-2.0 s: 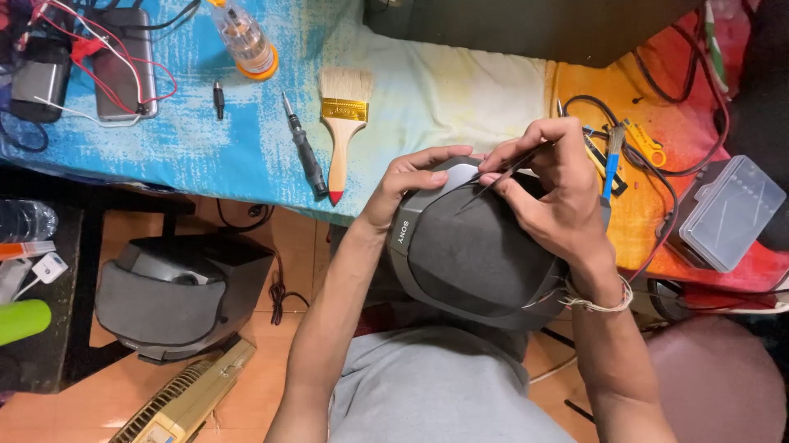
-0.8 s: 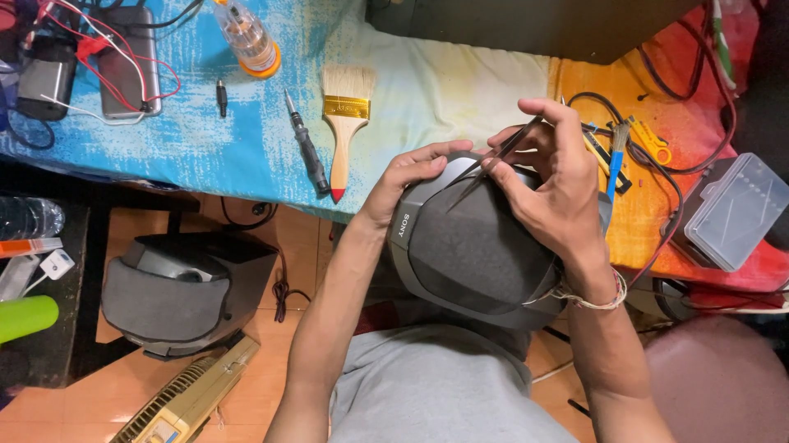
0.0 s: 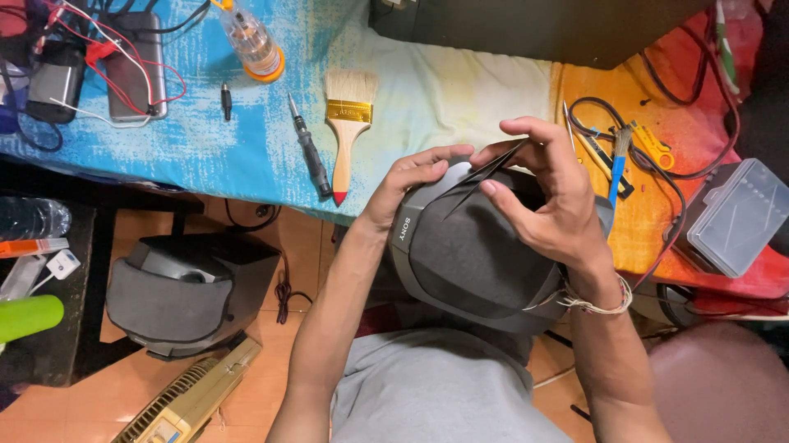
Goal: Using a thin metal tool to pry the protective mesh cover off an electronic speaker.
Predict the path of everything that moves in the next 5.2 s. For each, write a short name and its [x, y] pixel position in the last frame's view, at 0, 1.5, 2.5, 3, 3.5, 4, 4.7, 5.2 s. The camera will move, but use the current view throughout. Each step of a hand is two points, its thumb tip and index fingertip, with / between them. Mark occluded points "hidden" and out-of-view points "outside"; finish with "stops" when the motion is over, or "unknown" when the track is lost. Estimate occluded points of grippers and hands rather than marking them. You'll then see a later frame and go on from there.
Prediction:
gray Sony speaker with mesh cover: [481, 249] [481, 247] [481, 246] [481, 246] [481, 249] [482, 249] [503, 225] [504, 222]
metal tweezers: [486, 171] [519, 166] [505, 162] [505, 178] [483, 179] [491, 162] [569, 121] [570, 146]
left hand: [446, 168]/[469, 149] [446, 154]/[470, 148] [444, 140]/[474, 146] [443, 140]/[470, 146] [440, 145]/[465, 150] [438, 140]/[467, 147] [424, 175]/[447, 139] [432, 180]/[445, 126]
right hand: [483, 183]/[504, 130] [506, 172]/[535, 151] [478, 183]/[519, 159] [472, 189]/[503, 174] [461, 192]/[466, 188] [453, 195]/[462, 163] [534, 141]/[548, 114] [537, 143]/[532, 133]

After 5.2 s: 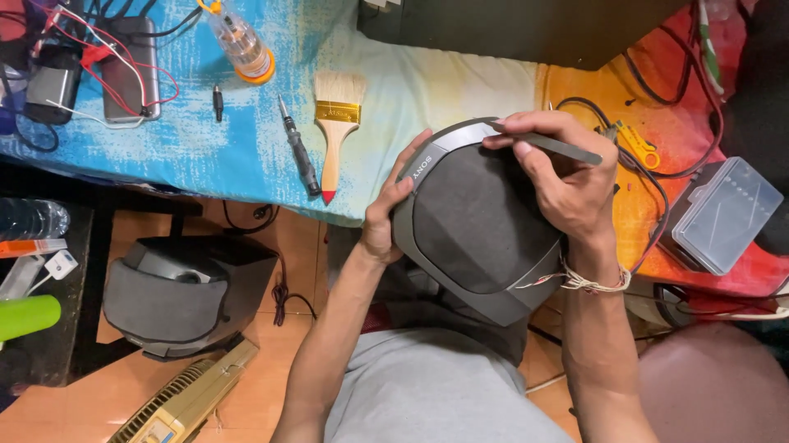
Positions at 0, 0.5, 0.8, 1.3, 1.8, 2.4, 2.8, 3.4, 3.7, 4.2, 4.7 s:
metal tweezers: [545, 143] [553, 139] [562, 155] [552, 144] [553, 141] [567, 148] [560, 160] [566, 166] [569, 164] [553, 176] [547, 165]
left hand: [413, 177]/[428, 125] [423, 170]/[441, 120] [421, 179]/[443, 131] [419, 176]/[441, 131] [418, 179]/[440, 132] [418, 182]/[440, 134] [418, 188]/[439, 139] stops
right hand: [514, 140]/[508, 130] [523, 135]/[530, 125] [540, 145]/[550, 143] [533, 134]/[540, 133] [531, 133]/[537, 144] [525, 138]/[526, 144] [511, 146]/[525, 158] [519, 149]/[520, 150] [521, 146]/[523, 154] [508, 170]/[501, 164] [498, 151]/[505, 155]

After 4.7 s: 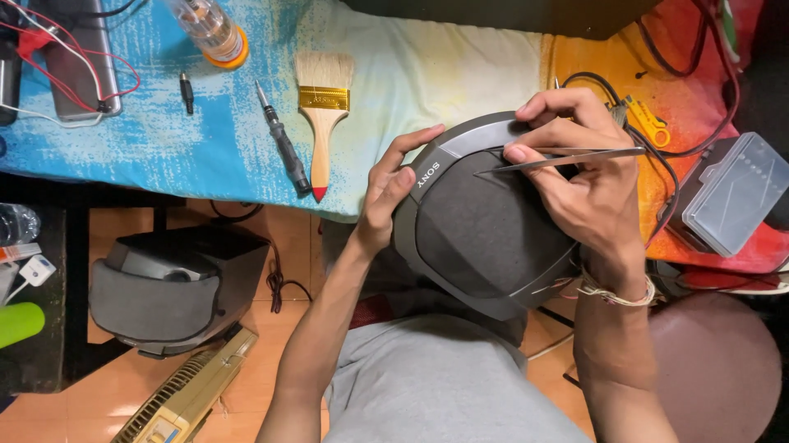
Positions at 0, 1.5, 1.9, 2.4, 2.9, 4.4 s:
metal tweezers: [565, 159] [464, 168] [465, 137] [477, 128] [461, 142] [483, 106]
left hand: [412, 171]/[439, 131] [410, 154]/[433, 139] [408, 149]/[427, 134] [408, 145]/[430, 118] stops
right hand: [509, 144]/[516, 146] [426, 181]/[432, 184] [428, 160]/[436, 169] [435, 153]/[431, 157] [426, 161]/[425, 170] [435, 132]/[432, 147]

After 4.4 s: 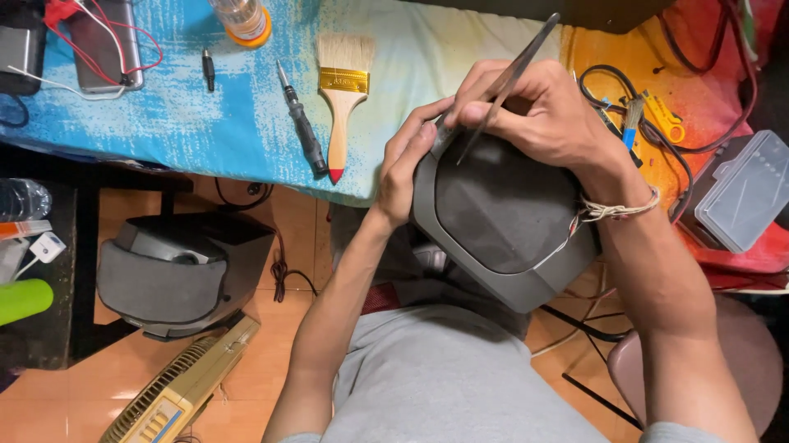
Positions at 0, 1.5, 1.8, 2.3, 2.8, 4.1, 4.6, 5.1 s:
gray Sony speaker with mesh cover: [505, 204] [510, 181] [511, 182] [521, 183] [508, 187] stops
metal tweezers: [508, 86] [453, 275] [461, 284] [477, 297] [450, 280] [441, 274] [451, 270] [441, 272]
left hand: [431, 125]/[454, 101] [382, 160]/[391, 128] [389, 169]/[392, 129] [411, 187]/[406, 140] [385, 180]/[386, 142] [392, 187]/[390, 141] [390, 188]/[386, 145] [386, 187]/[384, 146]
right hand: [459, 111]/[453, 128] [451, 257]/[446, 256] [455, 261]/[451, 261] [468, 269]/[472, 267] [449, 256]/[448, 254] [445, 244]/[445, 250] stops

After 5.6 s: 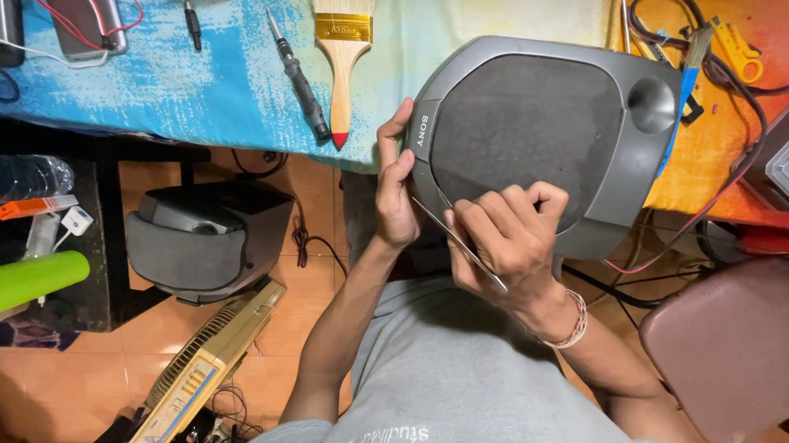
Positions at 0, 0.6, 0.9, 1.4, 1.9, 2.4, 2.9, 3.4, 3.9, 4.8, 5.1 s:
gray Sony speaker with mesh cover: [538, 145] [538, 148] [537, 147] [539, 151] [546, 158] [547, 161] [541, 164] [538, 165] [539, 164] [539, 169] [541, 170]
metal tweezers: [461, 245] [440, 232] [442, 233] [440, 236] [473, 262] [480, 282] [459, 273] [469, 284] [464, 280] [464, 279] [453, 273]
left hand: [401, 153]/[400, 104] [394, 156]/[391, 111] [392, 153]/[392, 110] [394, 159]/[396, 117] [411, 183]/[407, 134] [415, 192]/[412, 121] [413, 201]/[411, 140] [407, 200]/[407, 144] [408, 200]/[407, 144] [410, 204]/[409, 145] [410, 206]/[408, 153]
right hand: [462, 211]/[460, 221] [455, 204]/[451, 201] [457, 208]/[452, 204] [450, 206]/[452, 208] [475, 227]/[474, 230] [481, 243]/[481, 255] [471, 244]/[470, 245] [472, 248]/[472, 253] [469, 247]/[473, 252] [470, 243]/[468, 251] [467, 240]/[465, 244]

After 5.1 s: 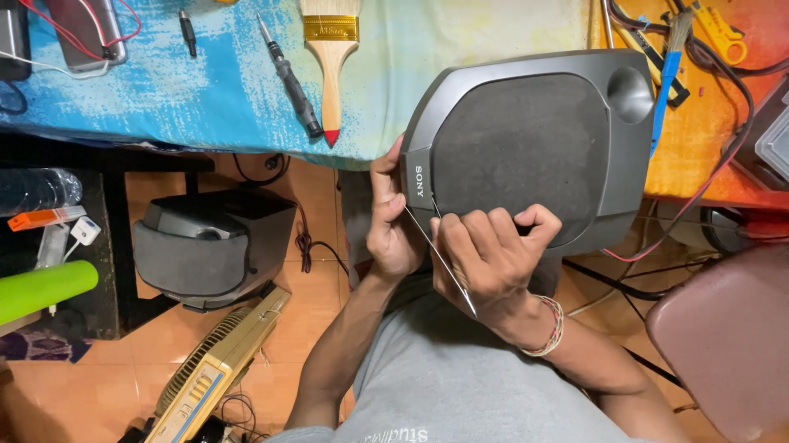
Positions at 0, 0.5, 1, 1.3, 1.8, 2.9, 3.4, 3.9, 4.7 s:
metal tweezers: [441, 260] [454, 264] [462, 274] [464, 269] [471, 284] [470, 281] [458, 263] [463, 276] [471, 281]
left hand: [401, 198]/[397, 147] [404, 198]/[401, 148] [402, 201]/[398, 150] [402, 213]/[399, 167] [406, 211]/[401, 165] [407, 210]/[405, 163] [409, 222]/[405, 181] [410, 220]/[407, 179] [414, 229]/[409, 184]
right hand: [453, 226]/[453, 231] [469, 229]/[460, 237] [461, 234]/[462, 246] [466, 227]/[465, 229] [465, 248]/[468, 254] [465, 243]/[470, 252] [470, 228]/[462, 231] [464, 239]/[466, 249] [464, 242]/[468, 251]

